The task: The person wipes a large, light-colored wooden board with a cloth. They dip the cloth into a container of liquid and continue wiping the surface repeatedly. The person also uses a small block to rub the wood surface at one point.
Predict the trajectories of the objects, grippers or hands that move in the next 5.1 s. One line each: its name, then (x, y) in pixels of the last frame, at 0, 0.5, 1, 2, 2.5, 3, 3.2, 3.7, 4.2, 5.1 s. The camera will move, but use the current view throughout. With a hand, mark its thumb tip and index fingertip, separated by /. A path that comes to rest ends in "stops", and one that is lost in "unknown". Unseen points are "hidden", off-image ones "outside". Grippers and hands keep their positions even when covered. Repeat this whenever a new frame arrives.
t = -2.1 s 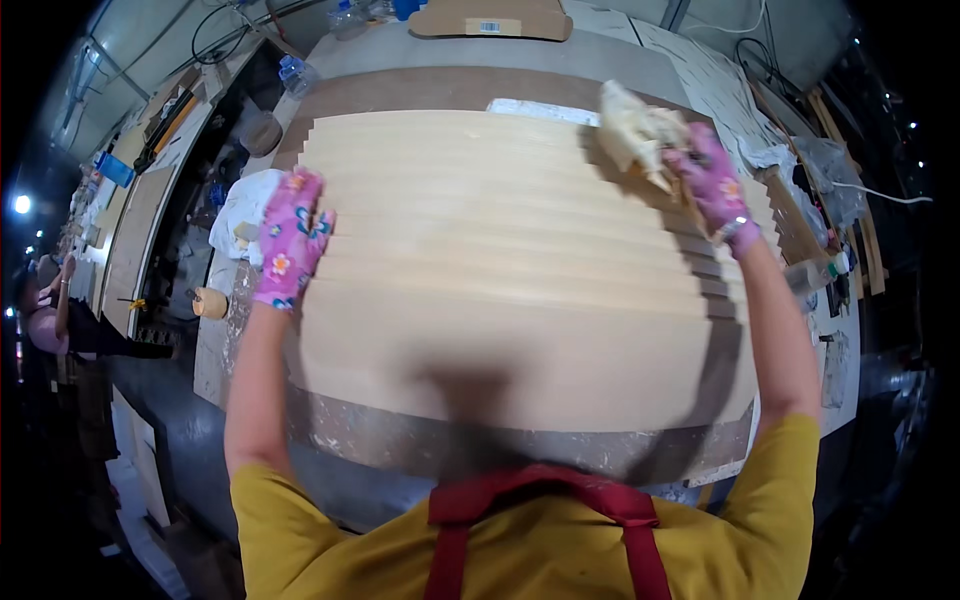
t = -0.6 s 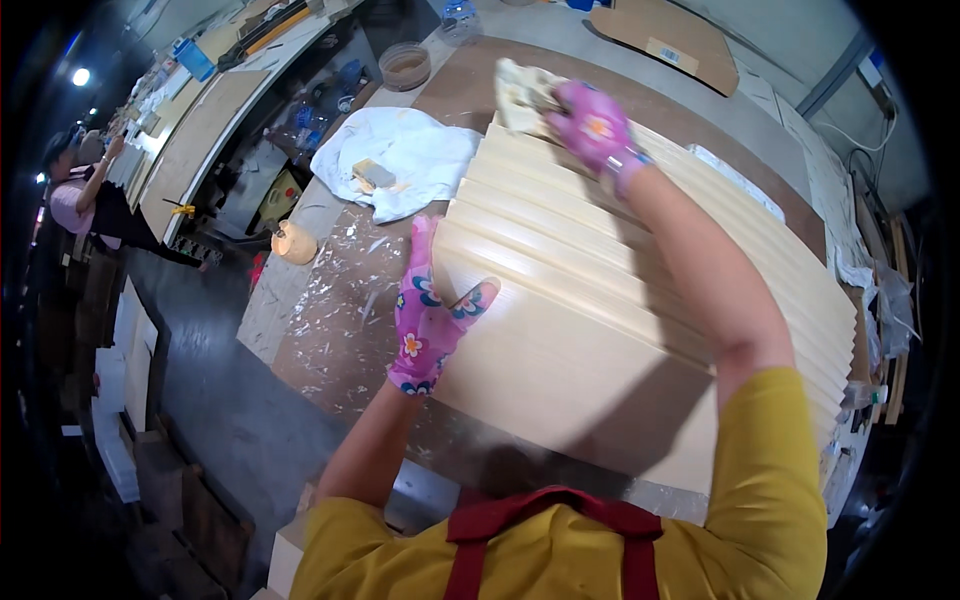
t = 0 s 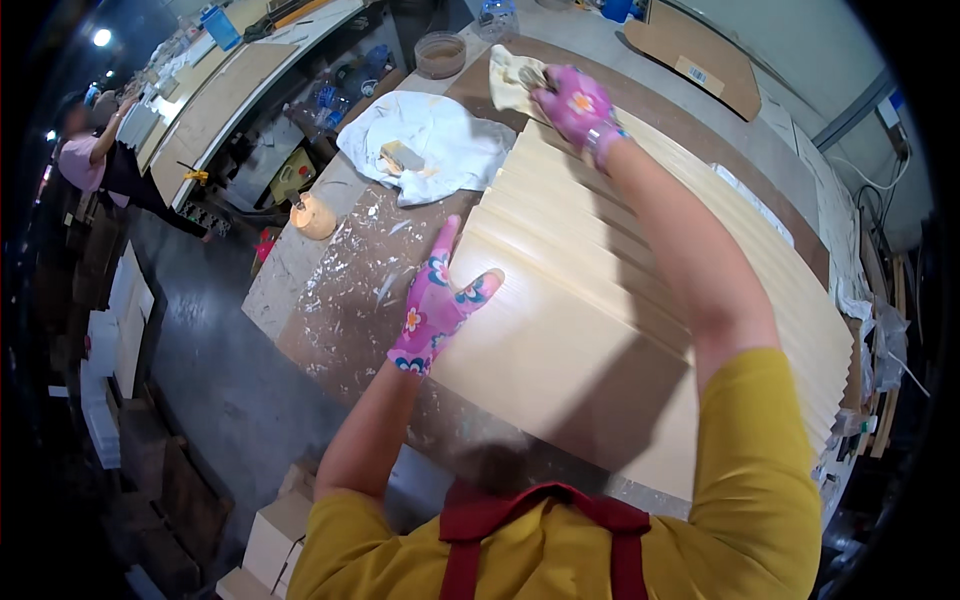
cream stained wiping cloth: (514, 81) (447, 156) (499, 122) (797, 453) (795, 465) hidden hidden hidden hidden hidden
small yellowish sponge block: (402, 156) (402, 156) (402, 156) (402, 156) (402, 156) (402, 156) (402, 156) (421, 146) (377, 178) (317, 196)
narrow putty knife: (300, 204) (300, 204) (300, 204) (300, 204) (300, 204) (300, 204) (300, 204) (300, 204) (301, 203) (281, 193)
left hand: (498, 278)/(450, 223) (502, 279)/(456, 226) (499, 274)/(450, 220) (503, 322)/(504, 272) (563, 364)/(568, 317) (524, 403)/(553, 370) (350, 366)/(363, 340) (273, 196)/(278, 189) (296, 197)/(288, 195) (268, 184)/(267, 185)
right hand: (532, 94)/(550, 82) (485, 145)/(491, 144) (510, 145)/(509, 144) (810, 469)/(812, 463) (800, 472)/(810, 464) (649, 286)/(647, 233) (433, 142)/(438, 125) (421, 157)/(439, 145) (383, 164)/(384, 175) (317, 215)/(329, 184)

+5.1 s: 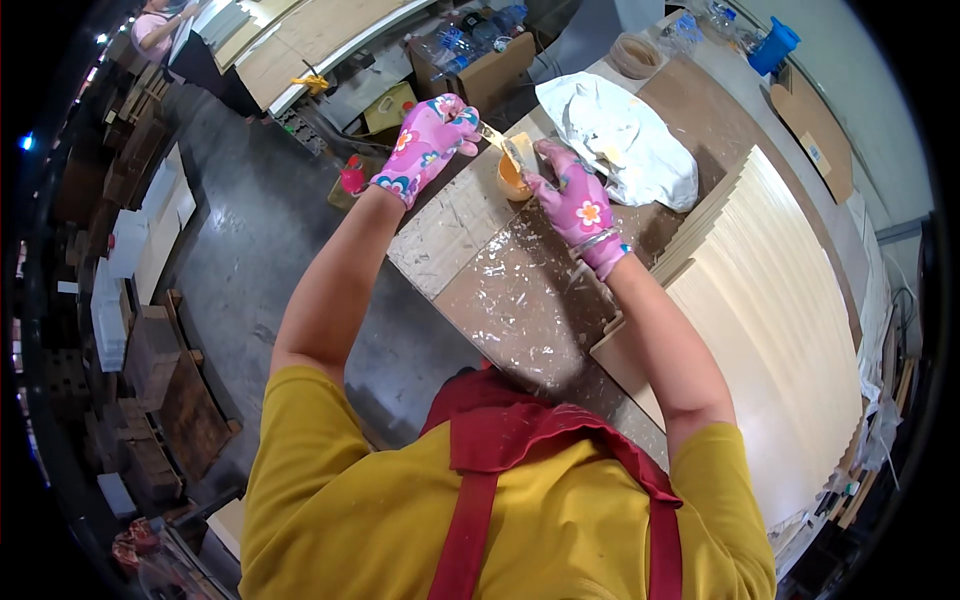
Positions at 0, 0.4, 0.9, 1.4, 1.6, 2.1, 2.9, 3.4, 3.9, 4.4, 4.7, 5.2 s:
small yellowish sponge block: (525, 154) (522, 157) (542, 177) (543, 175) (542, 175) (539, 169) (538, 175) (526, 175) (554, 161) (558, 167) (542, 154) (536, 157)
narrow putty knife: (498, 139) (492, 146) (492, 152) (512, 172) (504, 164) (519, 185) (501, 174) (490, 168) (490, 165) (499, 161) stops
left hand: (475, 122)/(472, 122) (472, 124)/(465, 127) (450, 142)/(451, 150) (471, 171)/(474, 180) (463, 169)/(464, 175) (484, 188)/(485, 191) (469, 183)/(466, 187) (465, 173)/(467, 179) (472, 167)/(471, 169) (486, 167)/(490, 160) (495, 167)/(497, 164) (489, 162)/(492, 153)
right hand: (528, 177)/(541, 147) (526, 175)/(538, 151) (564, 175)/(542, 179) (568, 180)/(544, 177) (566, 181)/(543, 176) (564, 177)/(544, 171) (560, 180)/(541, 178) (553, 183)/(531, 180) (579, 171)/(559, 164) (589, 172)/(559, 168) (568, 155)/(544, 152) (542, 173)/(551, 156)

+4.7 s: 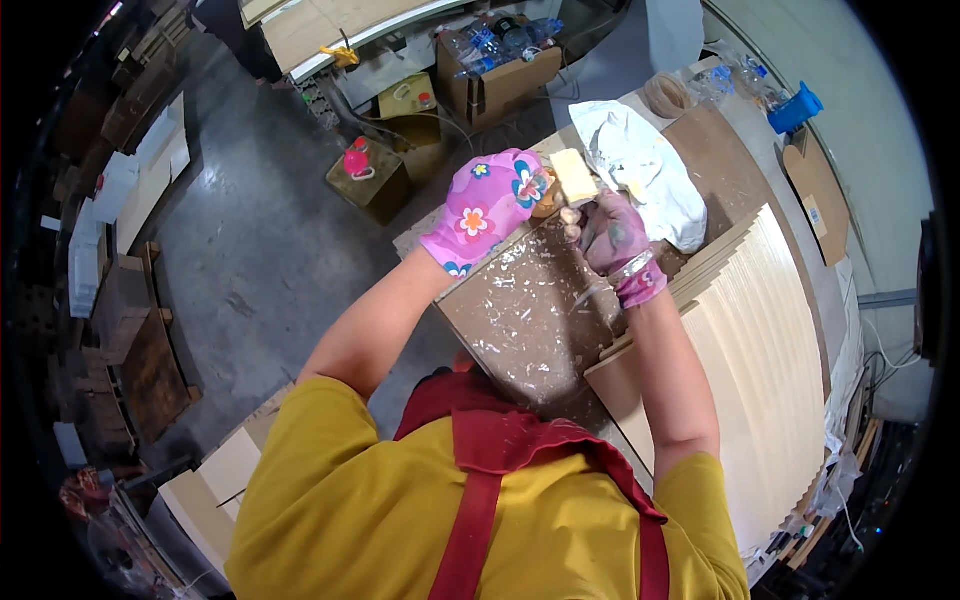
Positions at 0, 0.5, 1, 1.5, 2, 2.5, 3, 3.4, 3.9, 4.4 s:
small yellowish sponge block: (573, 177) (567, 178) (561, 148) (565, 180) (573, 144) (584, 185) (546, 141) (629, 188) (719, 299) (699, 277)
left hand: (530, 181)/(532, 178) (523, 175)/(528, 166) (523, 183)/(527, 176) (517, 165)/(525, 159) (519, 180)/(529, 171) (529, 170)/(537, 166) (535, 175)/(539, 165) (538, 169)/(544, 160) (656, 353)/(665, 282) (657, 344)/(664, 286)
right hand: (597, 183)/(574, 175) (570, 195)/(580, 180) (570, 156)/(567, 151) (579, 185)/(571, 182) (593, 149)/(573, 149) (594, 192)/(583, 191) (549, 158)/(549, 159) (653, 208)/(624, 192) (712, 324)/(737, 302) (688, 308)/(714, 286)

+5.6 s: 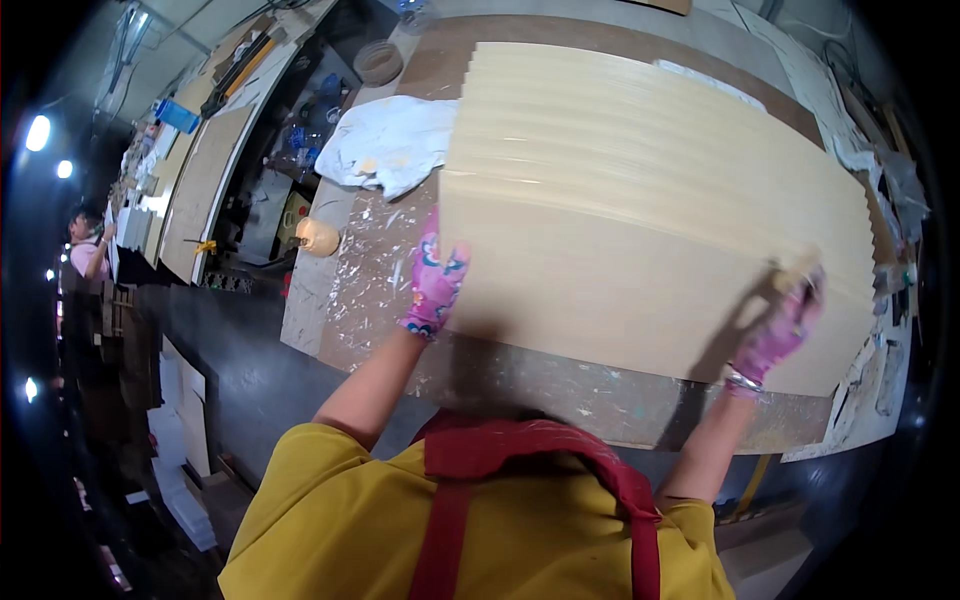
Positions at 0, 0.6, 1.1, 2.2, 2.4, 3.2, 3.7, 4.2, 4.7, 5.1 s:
small yellowish sponge block: (795, 271) (435, 169) (628, 177) (482, 125) (484, 112) (797, 203) (754, 145) (479, 78) (515, 57) (534, 40)
left hand: (467, 245)/(446, 212) (492, 247)/(457, 204) (474, 245)/(447, 205) (489, 254)/(451, 208) (490, 254)/(453, 209) (459, 247)/(447, 213) (480, 258)/(449, 211) (493, 260)/(451, 211) stops
right hand: (796, 281)/(813, 269) (460, 202)/(452, 158) (634, 210)/(655, 176) (504, 142)/(498, 118) (495, 133)/(496, 118) (787, 219)/(793, 207) (759, 161)/(765, 135) (500, 99)/(488, 75) (522, 74)/(519, 62) (539, 53)/(539, 47)

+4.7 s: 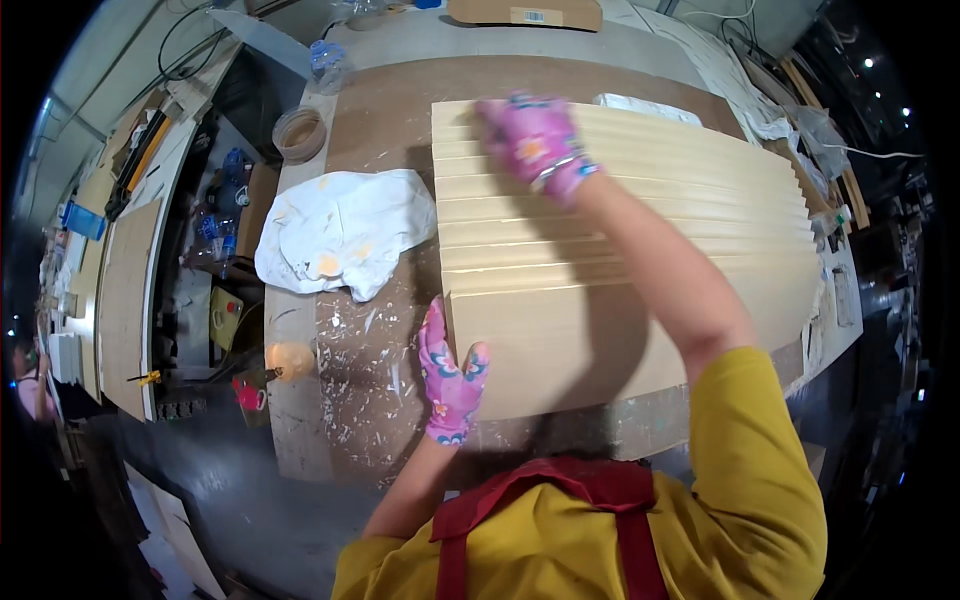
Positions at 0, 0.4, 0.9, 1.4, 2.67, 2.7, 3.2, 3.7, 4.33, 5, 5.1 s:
small yellowish sponge block: (475, 115) (490, 93) (660, 116) (678, 128) (685, 151) (705, 151) (710, 148) (770, 154) (744, 174) (522, 240) (441, 266)
left hand: (489, 344)/(433, 304) (493, 345)/(437, 305) (494, 345)/(438, 304) (459, 345)/(428, 312) (421, 353)/(405, 335) (422, 355)/(405, 337) (410, 354)/(397, 337) (406, 354)/(398, 339) (446, 339)/(434, 320) (484, 328)/(436, 296) (480, 329)/(434, 296)
right hand: (487, 135)/(479, 121) (499, 108)/(495, 100) (660, 116)/(663, 114) (683, 135)/(681, 133) (726, 167)/(725, 148) (727, 171)/(726, 150) (713, 161)/(708, 155) (765, 156)/(765, 151) (749, 196)/(753, 170) (541, 268)/(538, 228) (469, 301)/(451, 265)

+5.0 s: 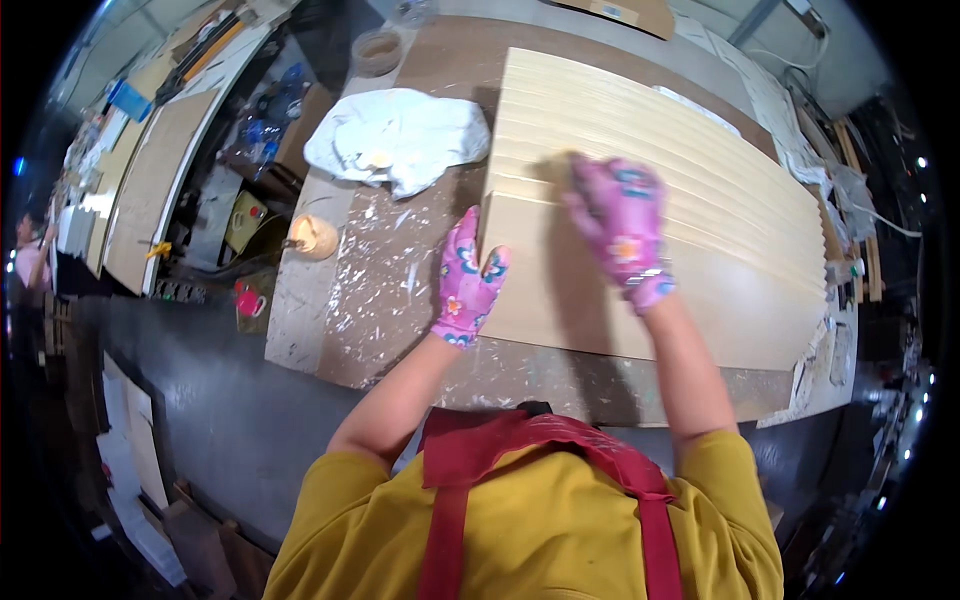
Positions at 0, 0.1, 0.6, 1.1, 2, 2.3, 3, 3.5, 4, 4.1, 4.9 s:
small yellowish sponge block: (561, 167) (484, 175) (603, 194) (675, 224) (717, 236) (780, 270) (748, 258) (805, 287) (691, 236) (724, 242) (741, 222)
left hand: (506, 249)/(469, 210) (502, 250)/(466, 210) (478, 245)/(445, 206) (657, 323)/(679, 303) (652, 324)/(679, 308) (659, 325)/(684, 314) (651, 327)/(674, 310) (642, 329)/(663, 310) stops
right hand: (573, 196)/(577, 159) (501, 213)/(493, 176) (620, 227)/(624, 189) (677, 256)/(682, 226) (723, 260)/(730, 233) (773, 286)/(781, 264) (750, 281)/(758, 257) (801, 302)/(809, 286) (699, 262)/(696, 243) (734, 261)/(728, 245) (746, 246)/(753, 224)

